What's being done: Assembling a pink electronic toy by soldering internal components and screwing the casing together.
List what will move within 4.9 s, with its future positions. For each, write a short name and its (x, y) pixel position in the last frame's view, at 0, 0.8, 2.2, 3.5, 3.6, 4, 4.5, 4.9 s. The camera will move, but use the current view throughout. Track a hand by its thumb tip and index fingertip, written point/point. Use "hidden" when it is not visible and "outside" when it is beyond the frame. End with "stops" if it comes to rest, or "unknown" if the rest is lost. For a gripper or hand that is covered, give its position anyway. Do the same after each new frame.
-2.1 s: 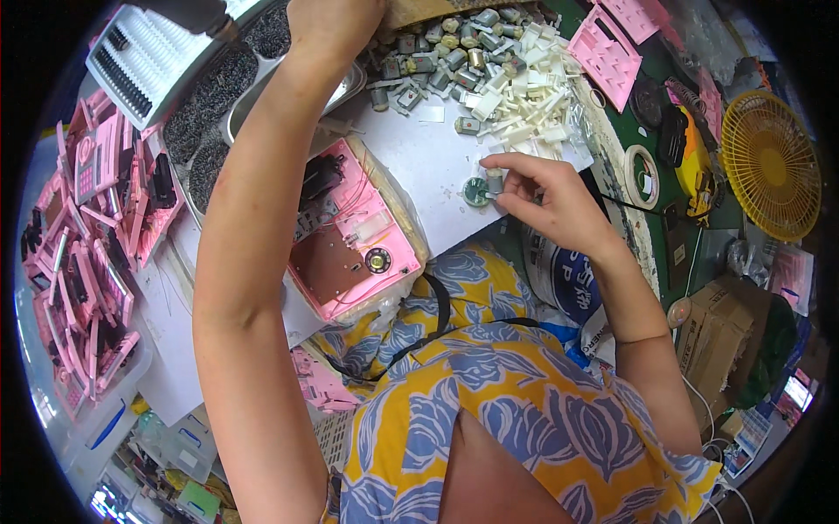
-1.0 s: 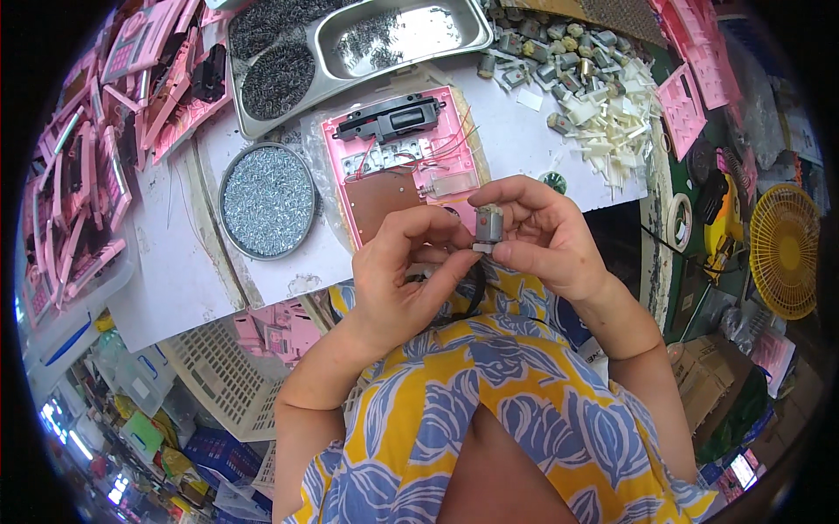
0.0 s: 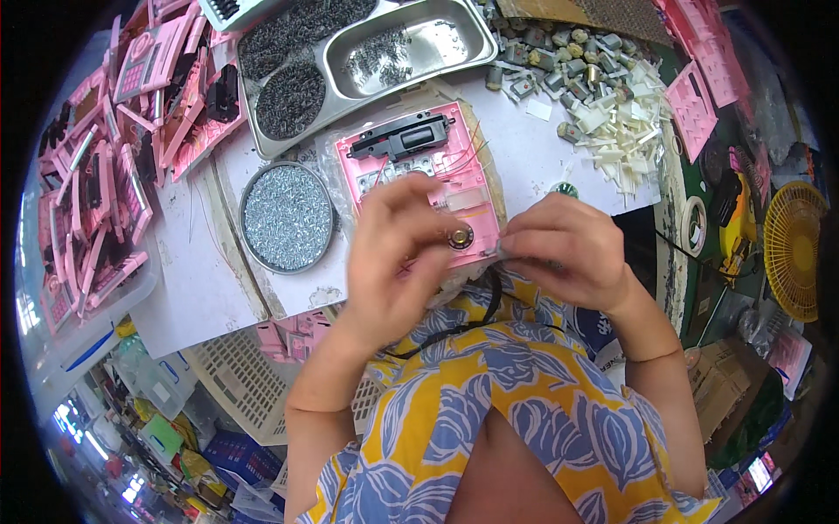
small metal motor: (503, 246) (459, 160) hidden hidden hidden hidden (463, 158) (463, 158)
left hand: (456, 242)/(454, 225) (380, 197)/(378, 190) (417, 194)/(418, 179) (388, 233)/(385, 222) (360, 212)/(350, 200) (441, 188)/(447, 162) (423, 194)/(421, 194) (439, 195)/(437, 194)
right hand: (511, 258)/(510, 236) (473, 168)/(467, 146) (445, 197)/(434, 185) (434, 190)/(429, 175) (451, 178)/(451, 163) (464, 184)/(460, 173) (661, 186)/(665, 177) (750, 200)/(757, 201)

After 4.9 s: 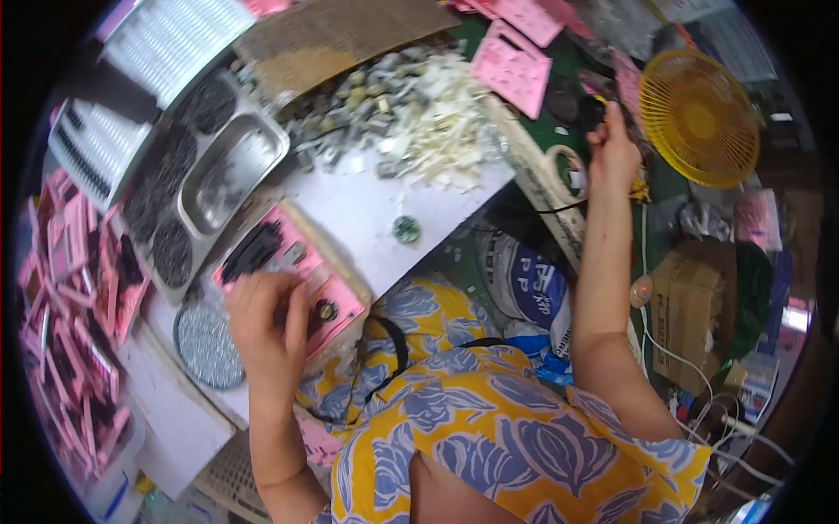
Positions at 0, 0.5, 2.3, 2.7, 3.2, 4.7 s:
black soldering iron: hidden (477, 221) (417, 245) (410, 247) (412, 246) (385, 226)
left hand: (294, 289)/(290, 289) (302, 269)/(290, 267) (303, 258)/(291, 254) (302, 257)/(289, 254) (301, 257)/(291, 253) (285, 297)/(277, 278)
right hand: (617, 113)/(626, 110) (468, 232)/(465, 206) (385, 256)/(387, 231) (379, 258)/(379, 237) (384, 255)/(385, 232) (357, 238)/(359, 205)

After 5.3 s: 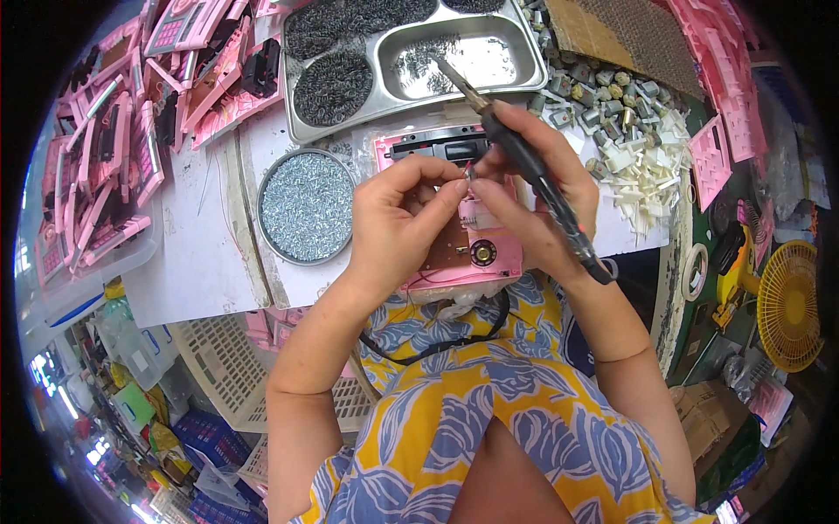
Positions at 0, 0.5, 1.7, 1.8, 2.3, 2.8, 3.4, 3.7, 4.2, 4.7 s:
black soldering iron: (534, 170) (586, 170) (562, 229) (559, 229) (559, 233) (560, 229) (563, 225) (573, 230) (602, 231) (608, 230)
left hand: (460, 185)/(459, 178) (466, 179)/(456, 173) (437, 179)/(425, 179) (436, 178)/(427, 178) (440, 179)/(426, 180) (438, 175)/(427, 175) (439, 173)/(429, 172) (439, 173)/(429, 172) (437, 172)/(428, 173) (442, 184)/(429, 168)
right hand: (478, 181)/(495, 108) (543, 171)/(569, 116) (533, 223)/(544, 194) (531, 223)/(542, 196) (526, 228)/(537, 201) (525, 222)/(536, 194) (527, 215)/(538, 187) (541, 219)/(551, 193) (576, 225)/(589, 196) (586, 225)/(597, 196)

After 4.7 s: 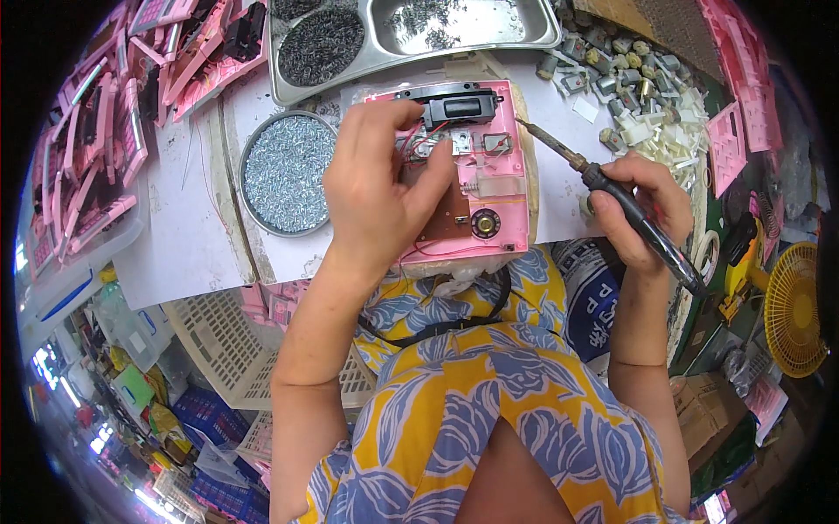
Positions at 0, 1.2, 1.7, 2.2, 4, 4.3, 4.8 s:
black soldering iron: (623, 206) (536, 193) (614, 265) (604, 262) (604, 271) (736, 246) (768, 273)
left hand: (438, 146)/(422, 128) (480, 203)/(474, 193) (477, 212)/(483, 200) (477, 212)/(483, 202) (465, 232)/(482, 213) (454, 230)/(466, 217) (442, 224)/(480, 204)
right hand: (598, 199)/(611, 167) (499, 196)/(504, 139) (586, 269)/(591, 238) (578, 270)/(581, 242) (577, 275)/(582, 243) (746, 249)/(745, 236) (773, 247)/(774, 247)

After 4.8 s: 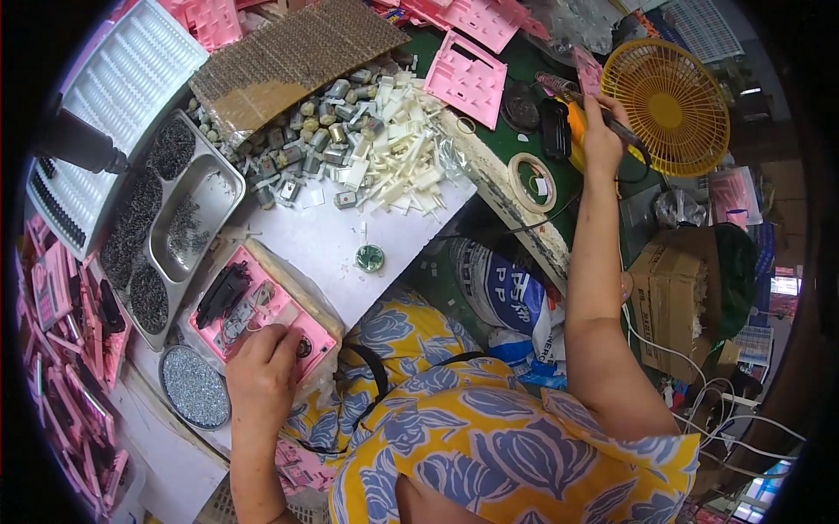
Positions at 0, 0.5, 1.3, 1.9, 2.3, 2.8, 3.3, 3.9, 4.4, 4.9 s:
pink toy casing with circuit board: (262, 318) (262, 318) (269, 323) (293, 307) (295, 305) (289, 311) (280, 311) (277, 322) (281, 331) (273, 336)
left hand: (290, 360)/(296, 332) (296, 345)/(285, 329) (253, 322)/(242, 304) (261, 294)/(255, 289) (264, 298)/(261, 291) (266, 302)/(259, 291) (301, 328)/(273, 290) (283, 376)/(276, 310) (278, 385)/(279, 328) (273, 381)/(271, 330)
right hand: (592, 97)/(595, 95) (374, 277)/(360, 259) (279, 286)/(285, 264) (292, 244)/(305, 231) (293, 234)/(310, 234) (288, 248)/(307, 244) (302, 267)/(302, 258) (320, 91)/(329, 91) outside outside

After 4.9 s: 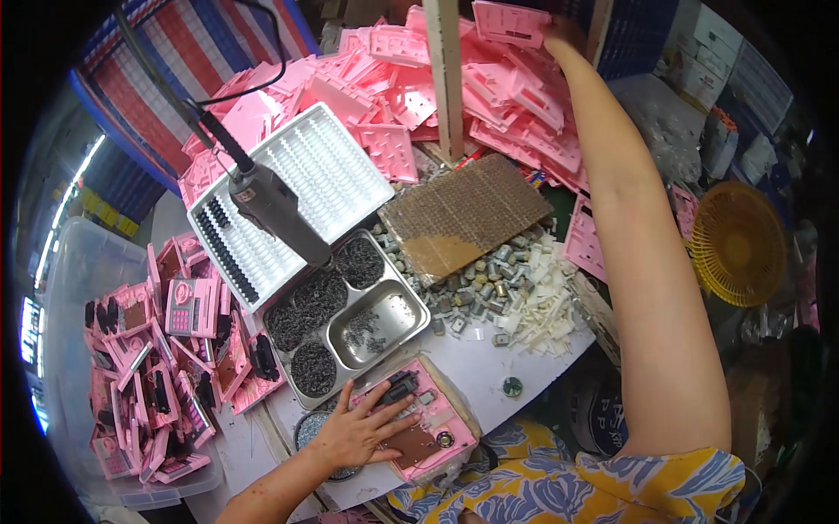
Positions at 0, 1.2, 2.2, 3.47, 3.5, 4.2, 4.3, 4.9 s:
pink toy casing with circuit board: (413, 422) (428, 452) (428, 452) hidden hidden hidden hidden hidden
pink plastic back cover: (510, 24) (338, 407) (420, 402) stops
hanging electric screwdriver: (277, 214) (277, 214) hidden (288, 250) (284, 269) (390, 477) (383, 481) (394, 429)
left hand: (402, 455)/(416, 417) (328, 467)/(304, 441) (418, 444)/(370, 406) (344, 410)/(336, 415) (345, 412)/(337, 416) (431, 444)/(427, 438) (429, 445)/(424, 439) (365, 428)/(353, 424)
right hand: (541, 27)/(543, 22) (385, 453)/(352, 385) (468, 412)/(453, 371) (304, 240)/(299, 226) (299, 257)/(294, 244) (410, 454)/(401, 411) (404, 460)/(396, 415) (407, 416)/(399, 381)

